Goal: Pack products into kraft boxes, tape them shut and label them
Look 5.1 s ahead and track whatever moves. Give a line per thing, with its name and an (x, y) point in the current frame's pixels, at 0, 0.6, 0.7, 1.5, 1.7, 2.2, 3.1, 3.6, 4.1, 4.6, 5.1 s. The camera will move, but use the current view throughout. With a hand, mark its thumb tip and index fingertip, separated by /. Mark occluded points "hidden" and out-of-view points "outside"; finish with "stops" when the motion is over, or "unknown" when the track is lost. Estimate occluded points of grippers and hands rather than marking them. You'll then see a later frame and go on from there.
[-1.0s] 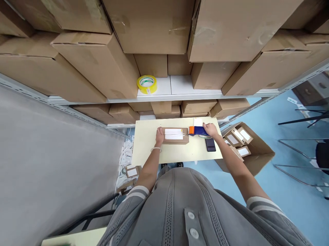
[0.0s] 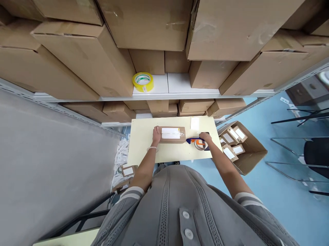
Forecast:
orange and blue tape dispenser: (197, 142) (184, 88) (177, 84) (174, 86) stops
small kraft box: (172, 135) (172, 135) (172, 135) (172, 134) (172, 135) (172, 134) (171, 152) (170, 138) (172, 144) (171, 142) (168, 141)
left hand: (157, 128)/(159, 127) (157, 128)/(159, 128) (157, 128)/(159, 128) (157, 128)/(159, 128) (157, 128)/(159, 128) (158, 128)/(159, 128) (151, 144)/(156, 146) (151, 137)/(155, 138) (160, 143)/(159, 145) (159, 140)/(160, 144) (157, 144)/(158, 147)
right hand: (200, 136)/(200, 138) (190, 87)/(193, 94) (180, 82)/(183, 87) (185, 131)/(182, 133) (185, 131)/(182, 132) (185, 131)/(182, 132) (186, 145)/(183, 150) (188, 139)/(185, 143) (186, 143)/(185, 145) (186, 141)/(184, 142) (173, 140)/(171, 136)

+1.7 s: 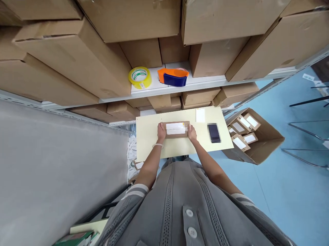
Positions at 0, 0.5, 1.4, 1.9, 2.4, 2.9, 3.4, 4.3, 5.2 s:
small kraft box: (176, 129) (176, 129) (177, 147) (175, 133) (177, 138) (176, 136) (173, 136) (167, 140) (163, 137)
left hand: (161, 124)/(163, 123) (162, 124)/(163, 124) (157, 141)/(161, 141) (155, 133)/(159, 134) (165, 139)/(165, 141) (164, 136)/(165, 139) (162, 140)/(163, 143) (159, 146)/(162, 146) (152, 141)/(153, 137)
right hand: (190, 125)/(187, 126) (190, 125)/(187, 126) (192, 139)/(189, 144) (193, 133)/(190, 137) (192, 137)/(191, 138) (192, 135)/(190, 136) (177, 136)/(176, 132) (177, 140)/(178, 132) (171, 146)/(168, 144)

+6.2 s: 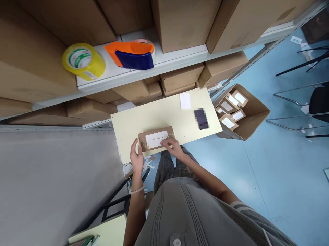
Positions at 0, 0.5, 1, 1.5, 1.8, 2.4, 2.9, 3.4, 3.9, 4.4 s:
white adhesive label: (185, 101) (185, 101) (184, 100) (183, 104) (181, 103) (173, 104) (160, 101) (170, 106) (136, 119) (100, 152)
stack of white labels: (185, 101) (185, 101) (185, 101) (185, 101) (185, 101) (180, 109) (183, 106) stops
left hand: (140, 146)/(138, 140) (190, 113)/(193, 106) (184, 107)/(186, 103) (182, 110)/(181, 110) (182, 113)/(179, 111) (171, 107)/(167, 110) (157, 98)/(153, 105) (163, 118)/(169, 109) (139, 141)/(142, 128) (96, 174)/(95, 167)
right hand: (164, 143)/(160, 145) (196, 116)/(193, 116) (206, 123)/(203, 124) (199, 120)/(197, 121) (198, 121)/(196, 122) (180, 99)/(179, 102) (185, 100)/(185, 101) (174, 113)/(172, 116) (143, 135)/(143, 135) (97, 170)/(100, 168)

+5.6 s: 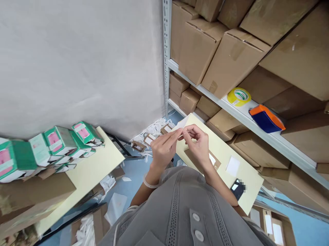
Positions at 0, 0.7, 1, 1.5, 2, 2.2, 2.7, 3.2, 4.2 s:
white adhesive label: (181, 124) (174, 131) (173, 132) (169, 136) (168, 135) (167, 136) (164, 136) (161, 136) (156, 135)
label backing paper: hidden hidden hidden hidden hidden hidden (171, 137) (172, 136) (178, 134)
left hand: (178, 137)/(184, 131) (171, 136)/(175, 132) (171, 137)/(173, 134) (168, 138)/(170, 137) (166, 136)/(167, 139) (164, 136)/(165, 138) (155, 136)/(158, 138) (149, 136)/(152, 138) (141, 132)/(144, 134)
right hand: (184, 131)/(182, 134) (174, 134)/(172, 135) (174, 135)/(173, 137) (171, 140)/(169, 141) (172, 139)/(171, 141) (173, 139)/(173, 141) (177, 138)/(176, 140) (181, 138)/(180, 139) (190, 134)/(190, 135)

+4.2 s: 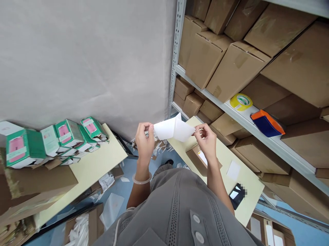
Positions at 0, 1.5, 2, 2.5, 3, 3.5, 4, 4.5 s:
white adhesive label: (165, 129) (157, 118) (130, 124) (124, 130) (117, 133) (173, 123) (211, 133) (221, 160)
label backing paper: (185, 131) (189, 114) (189, 108) (158, 102) (158, 114) hidden hidden hidden
left hand: (152, 126)/(154, 128) (138, 120)/(140, 121) (123, 125)/(126, 126) (113, 133)/(116, 133) (113, 132)/(115, 133) (171, 121)/(172, 120) (203, 130)/(202, 127) (212, 154)/(209, 153)
right hand: (196, 131)/(196, 132) (208, 113)/(208, 115) (193, 103)/(193, 104) (163, 98)/(163, 99) (161, 103)/(161, 104) (171, 126)/(172, 124) (220, 134)/(218, 137) (239, 166)/(234, 168)

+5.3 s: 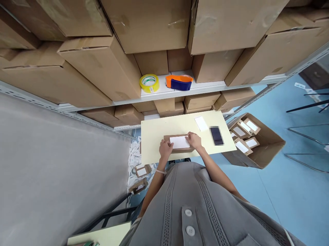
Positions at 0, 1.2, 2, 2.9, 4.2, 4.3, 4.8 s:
small kraft box: (179, 143) (179, 143) (179, 144) (178, 145) (216, 150) (226, 152) (306, 148)
white adhesive label: (179, 142) (179, 143) (180, 143) (179, 144) (221, 151) (232, 153) (315, 150)
left hand: (172, 144)/(171, 147) (172, 144)/(172, 146) (171, 146)/(172, 141) (171, 149)/(171, 141) (210, 155)/(210, 145) (221, 156)/(221, 146) (292, 153)/(297, 142)
right hand: (187, 138)/(187, 138) (187, 139)/(187, 140) (188, 146)/(187, 139) (189, 148)/(187, 140) (235, 158)/(234, 150) (247, 161)/(246, 153) outside

